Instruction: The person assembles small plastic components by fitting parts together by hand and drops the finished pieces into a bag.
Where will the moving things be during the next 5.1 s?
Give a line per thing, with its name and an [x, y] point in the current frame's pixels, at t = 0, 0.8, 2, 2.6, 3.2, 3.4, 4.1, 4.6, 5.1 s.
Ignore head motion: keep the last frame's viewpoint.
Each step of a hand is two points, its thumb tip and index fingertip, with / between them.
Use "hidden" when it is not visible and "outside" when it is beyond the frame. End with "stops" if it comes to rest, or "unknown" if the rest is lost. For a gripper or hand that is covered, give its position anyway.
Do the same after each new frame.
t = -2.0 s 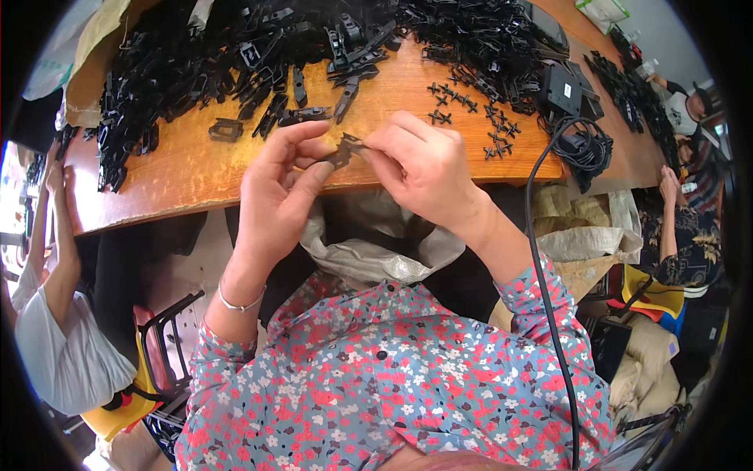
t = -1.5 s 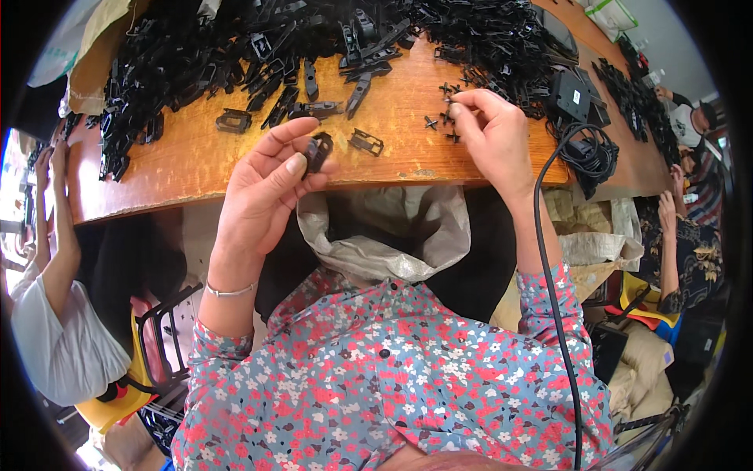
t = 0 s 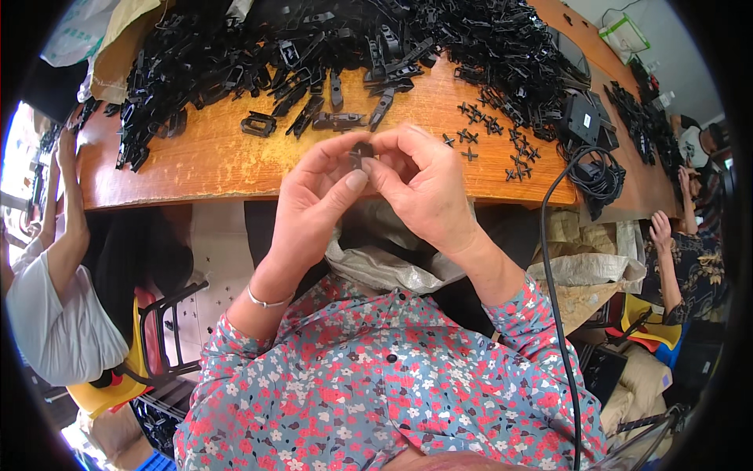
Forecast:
black plastic clip housing: [361, 154] [381, 186] [375, 176] [375, 184] [372, 182] [368, 183] [363, 184] stops
long black plastic lever: [338, 120] [341, 121] [344, 163] [346, 158] [344, 170] [344, 173] [349, 165] [347, 169] [351, 172]
left hand: [360, 173]/[362, 134] [331, 131]/[336, 110] [346, 176]/[353, 140] [347, 160]/[345, 131] [342, 161]/[344, 137] [343, 166]/[345, 139] [350, 173]/[348, 143] [347, 178]/[343, 148] [358, 188]/[350, 149]
right hand: [369, 164]/[373, 151] [380, 179]/[369, 181] [371, 181]/[364, 177] [373, 188]/[364, 185] [369, 188]/[362, 183] [362, 192]/[360, 183] [354, 195]/[365, 191] [348, 203]/[367, 196] [350, 212]/[373, 199]

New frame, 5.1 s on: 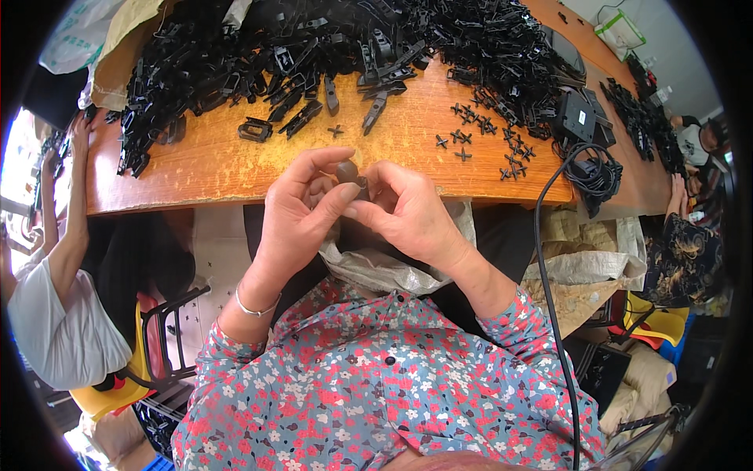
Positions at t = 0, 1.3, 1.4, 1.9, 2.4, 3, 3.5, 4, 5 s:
black plastic clip housing: [359, 190] [366, 182] [363, 191] hidden hidden [367, 249] [382, 242] hidden hidden
long black plastic lever: [346, 174] [350, 166] [351, 175] hidden hidden [359, 243] [375, 242] hidden hidden
left hand: [352, 190]/[344, 152] [353, 178]/[352, 146] [331, 159]/[349, 145] [379, 155]/[426, 185] [353, 168]/[388, 184] [361, 190]/[376, 191] [367, 211]/[372, 201] [292, 136]/[295, 122] [237, 137]/[234, 116]
right hand: [345, 214]/[368, 200] [353, 198]/[352, 170] [351, 205]/[349, 185] [346, 241]/[344, 225] [340, 237]/[334, 240] [363, 264]/[375, 267] [383, 255]/[383, 254] [469, 185]/[471, 178] [473, 117]/[476, 113]

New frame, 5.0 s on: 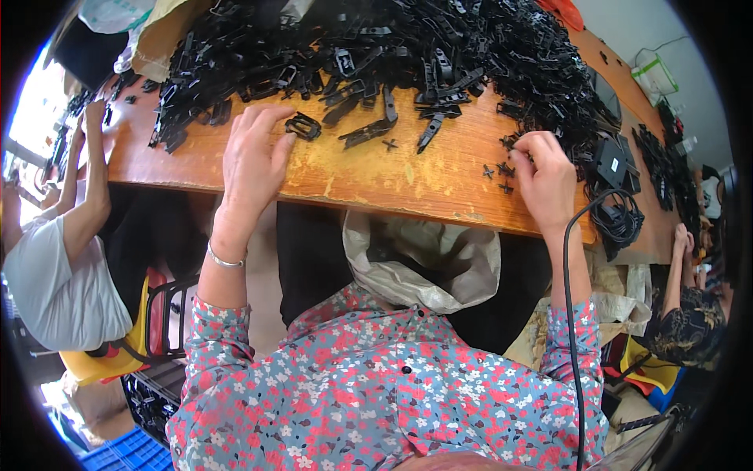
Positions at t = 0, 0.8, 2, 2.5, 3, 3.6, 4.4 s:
black plastic clip housing: [302, 126] [332, 137] [404, 174] [414, 183] [420, 200] [411, 198] [413, 191]
long black plastic lever: [367, 132] [367, 132] [367, 132] [367, 132] [369, 132] [371, 132] [402, 178]
small black plastic insert frame: [512, 142] [430, 181] hidden hidden hidden hidden hidden
left hand: [286, 133]/[287, 112] [332, 156]/[327, 146] [404, 196]/[396, 155] [400, 193]/[412, 166] [371, 145]/[379, 125] [367, 147]/[368, 126] [398, 199]/[397, 170]
right hand: [518, 152]/[521, 149] [443, 177]/[442, 171] [412, 182]/[421, 173] [412, 193]/[410, 193] [414, 198]/[404, 196] [401, 209]/[395, 194] [412, 211]/[418, 185]

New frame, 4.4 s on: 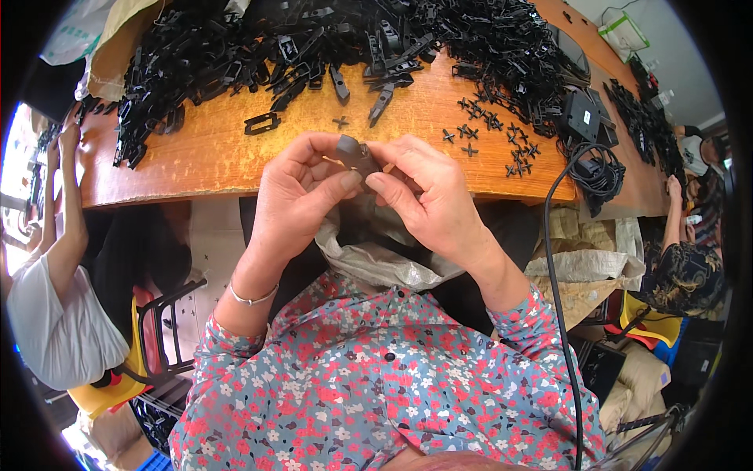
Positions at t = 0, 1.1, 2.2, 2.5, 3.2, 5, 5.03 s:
black plastic clip housing: [367, 165] [378, 162] [337, 208] [342, 221] [355, 251] hidden hidden
long black plastic lever: [353, 153] [358, 154] [328, 206] [333, 216] [345, 242] hidden hidden
black plastic clip housing: [261, 124] [261, 124] [261, 124] [261, 124] [261, 124] [312, 126] [313, 126]
left hand: [353, 176]/[348, 146] [365, 166]/[365, 139] [316, 116]/[377, 136] [362, 152]/[406, 176] [334, 167]/[355, 171] [305, 140]/[303, 119] [306, 140]/[304, 119]
right hand: [368, 186]/[372, 158] [362, 176]/[369, 145] [333, 224]/[333, 203] [346, 221]/[337, 206] [351, 270]/[347, 249] [464, 70]/[463, 49] [463, 71]/[462, 52]

